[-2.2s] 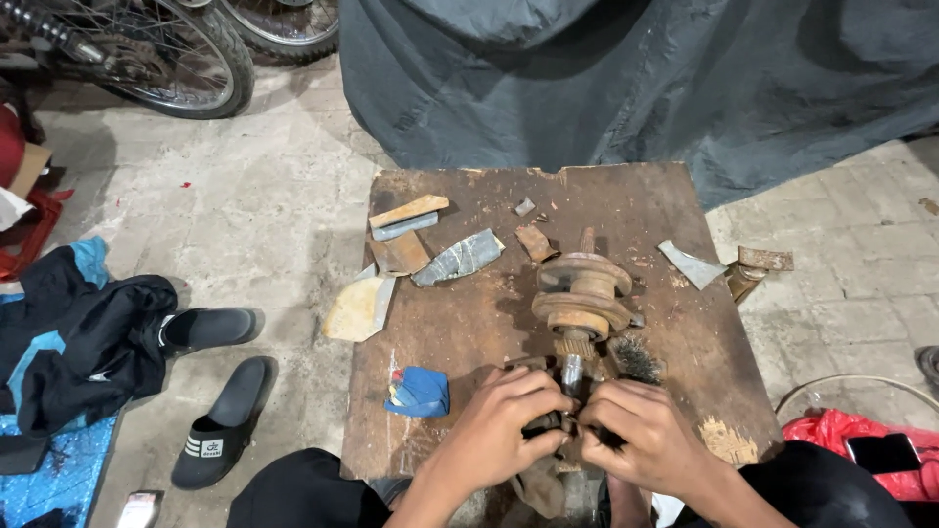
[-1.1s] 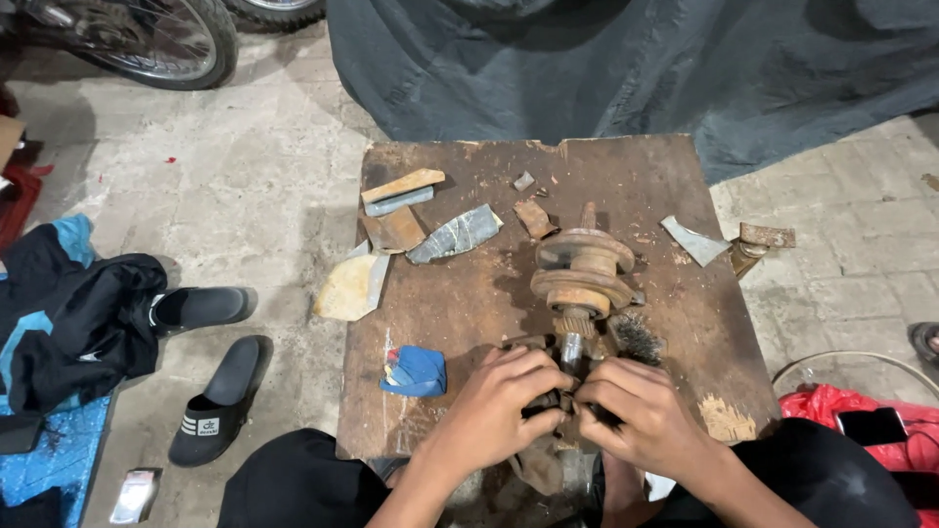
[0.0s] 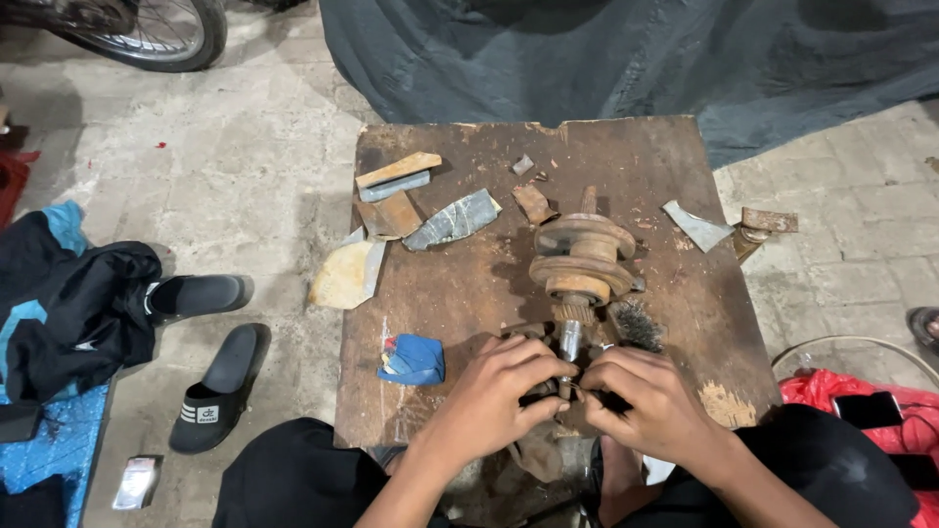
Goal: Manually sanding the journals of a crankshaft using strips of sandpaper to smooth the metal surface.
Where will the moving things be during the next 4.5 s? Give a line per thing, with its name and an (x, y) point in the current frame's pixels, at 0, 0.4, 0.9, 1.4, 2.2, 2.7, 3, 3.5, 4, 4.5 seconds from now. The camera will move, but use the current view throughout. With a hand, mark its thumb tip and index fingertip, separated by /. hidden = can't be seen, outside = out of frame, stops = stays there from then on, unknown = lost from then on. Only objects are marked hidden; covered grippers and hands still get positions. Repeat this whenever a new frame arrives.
small folded sandpaper piece: (572, 384) (575, 385) (604, 374) (603, 362) (592, 342) (586, 335) (586, 340) (585, 340) (583, 342) (572, 338)
left hand: (560, 411)/(571, 376) (563, 412)/(572, 376) (509, 334)/(435, 240) (546, 373)/(540, 307) (557, 405)/(581, 353) (552, 406)/(575, 374) stops
right hand: (590, 400)/(593, 391) (592, 398)/(596, 390) (615, 392)/(623, 386) (611, 374)/(617, 364) (603, 351)/(595, 334) (602, 348)/(600, 331) (595, 352)/(592, 343) (596, 348)/(590, 338) (594, 351)/(587, 340) (589, 358)/(571, 341)

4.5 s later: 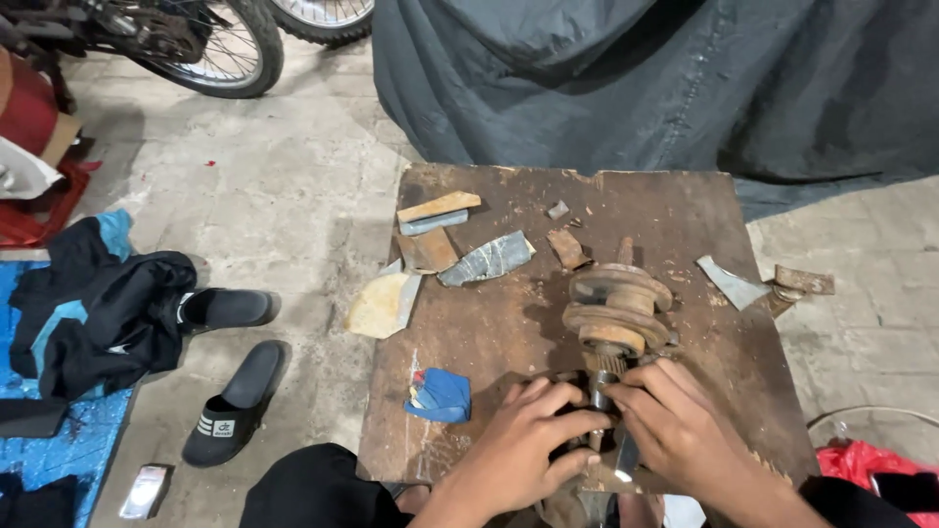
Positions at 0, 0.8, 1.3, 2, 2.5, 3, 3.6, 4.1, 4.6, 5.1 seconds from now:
rusty metal crankshaft: (613, 320) (618, 312) (618, 310) (617, 311) (619, 314) (619, 317) (621, 317) (621, 320) (626, 324) (634, 321)
small folded sandpaper piece: (607, 389) (639, 357) (629, 360) (628, 357) (630, 364) (630, 361) (628, 364) (625, 365) (681, 346) (678, 347)
left hand: (587, 459)/(605, 428) (587, 447)/(610, 419) (589, 447)/(612, 416) (587, 447)/(609, 419) (587, 453)/(609, 422) (588, 454)/(608, 424) (592, 457)/(612, 427) (594, 464)/(615, 430) (606, 462)/(614, 416) (585, 348)/(590, 300)
right hand: (625, 411)/(607, 393) (651, 372)/(653, 360) (639, 374)/(639, 360) (635, 371)/(638, 359) (638, 380)/(640, 366) (639, 374)/(642, 361) (639, 382)/(638, 363) (636, 380)/(636, 361) (690, 365)/(686, 346) (690, 358)/(685, 344)

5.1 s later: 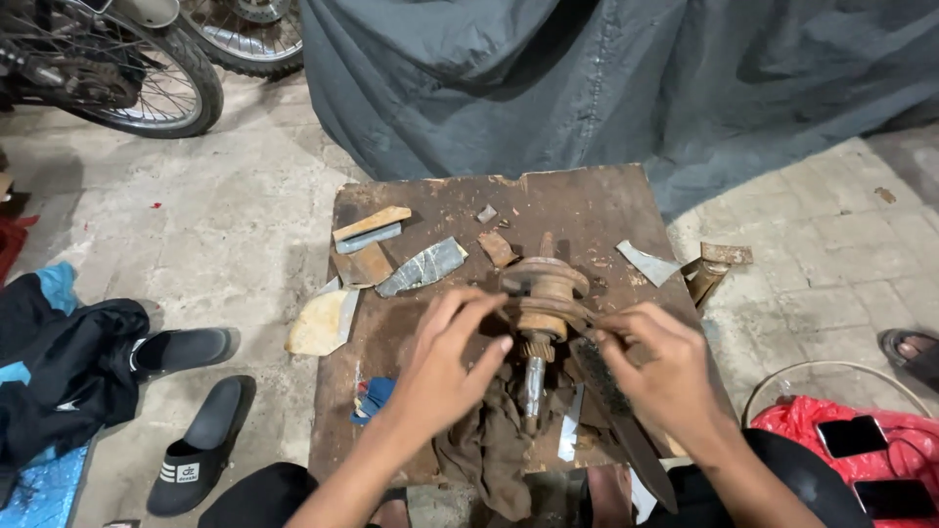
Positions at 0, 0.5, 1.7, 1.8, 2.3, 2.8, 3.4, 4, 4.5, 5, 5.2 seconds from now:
rusty metal crankshaft: (544, 309) (544, 310) (507, 322) (513, 321) (522, 305) stops
small folded sandpaper piece: (593, 329) (574, 337) (546, 328) (546, 327) (546, 315) (548, 319) (546, 322) (545, 323) (544, 322) (536, 331) (542, 318)
left hand: (503, 339)/(506, 295) (503, 320)/(512, 302) (498, 348)/(499, 296) (520, 358)/(525, 290) (537, 357)/(540, 293) (538, 359)/(541, 292) (537, 359)/(538, 296) stops
right hand: (604, 337)/(597, 325) (586, 349)/(577, 335) (552, 337)/(550, 323) (556, 335)/(551, 323) (552, 339)/(551, 316) (557, 322)/(552, 320) (554, 322)/(548, 320) (553, 328)/(546, 325) (551, 332)/(545, 324) (544, 341)/(543, 329) (547, 336)/(546, 318)

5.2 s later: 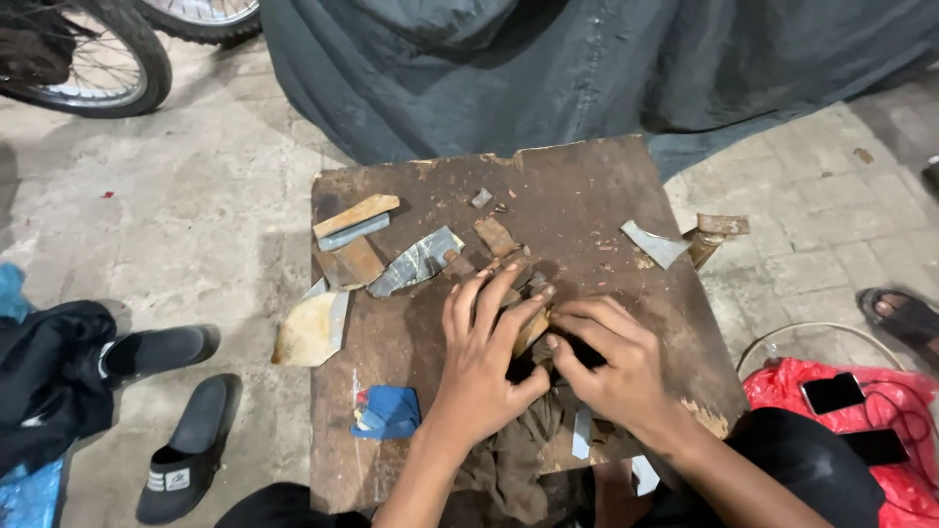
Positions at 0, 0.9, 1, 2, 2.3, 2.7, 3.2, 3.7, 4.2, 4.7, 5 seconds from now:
right hand: (557, 340)/(555, 321) (557, 333)/(552, 317) (548, 344)/(545, 331) (546, 354)/(543, 331) (563, 341)/(556, 316) (569, 351)/(551, 325) (566, 345)/(552, 318) (578, 344)/(554, 314) (581, 355)/(555, 325) (578, 351)/(552, 316) (579, 369)/(552, 327)

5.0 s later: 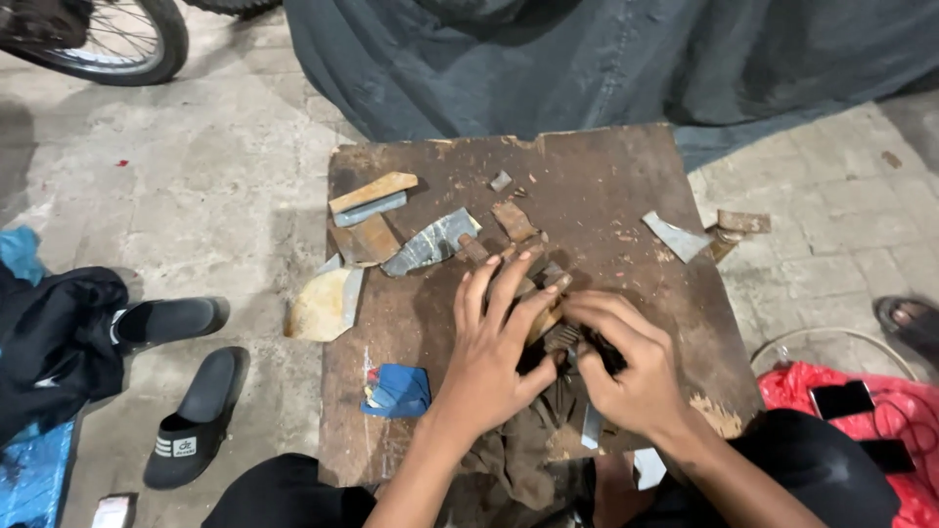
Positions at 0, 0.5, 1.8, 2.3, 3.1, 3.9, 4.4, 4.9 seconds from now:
dirty brown rag: (521, 439) (521, 439) (521, 439) (534, 421) (535, 436) stops
small folded sandpaper piece: (563, 309) (573, 304) (595, 311) (583, 319) (556, 350) (544, 347) (558, 349) (577, 360)
left hand: (552, 360)/(552, 288) (557, 357)/(553, 287) (552, 361)/(545, 297) (524, 438)/(539, 398) (540, 369)/(548, 339) (533, 374)/(539, 339) (526, 380)/(546, 346) (548, 382)/(563, 358)
right hand: (593, 356)/(567, 312) (578, 319)/(574, 290) (603, 328)/(599, 301) (596, 333)/(597, 306) (571, 376)/(568, 354) (571, 399)/(546, 363) (580, 398)/(564, 361) (580, 388)/(573, 355)

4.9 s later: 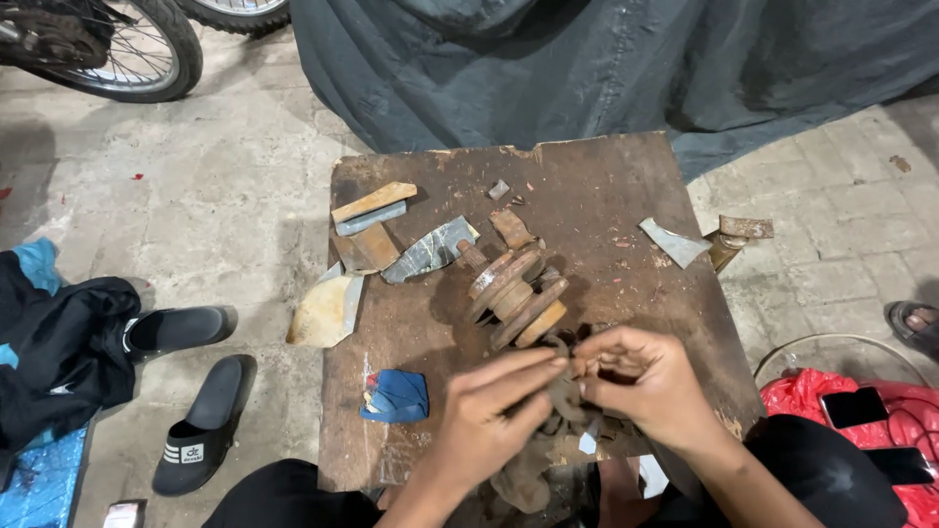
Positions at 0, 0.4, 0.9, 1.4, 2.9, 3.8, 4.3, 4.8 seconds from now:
dirty brown rag: (540, 437) (529, 424) (520, 422) stops
small folded sandpaper piece: (578, 365) (574, 381) (574, 310) (571, 313) (560, 312) (559, 323) (553, 323) (563, 319)
left hand: (548, 386)/(563, 363) (509, 364)/(518, 354) (456, 359)/(474, 340) (507, 364)/(528, 275) (517, 356)/(509, 283) stops
right hand: (581, 393)/(574, 360) (592, 401)/(590, 390) (581, 329)/(579, 299) (580, 313)/(584, 317) (569, 321)/(559, 310) (564, 332)/(562, 339) (561, 334)/(556, 325) (568, 320)/(565, 319)

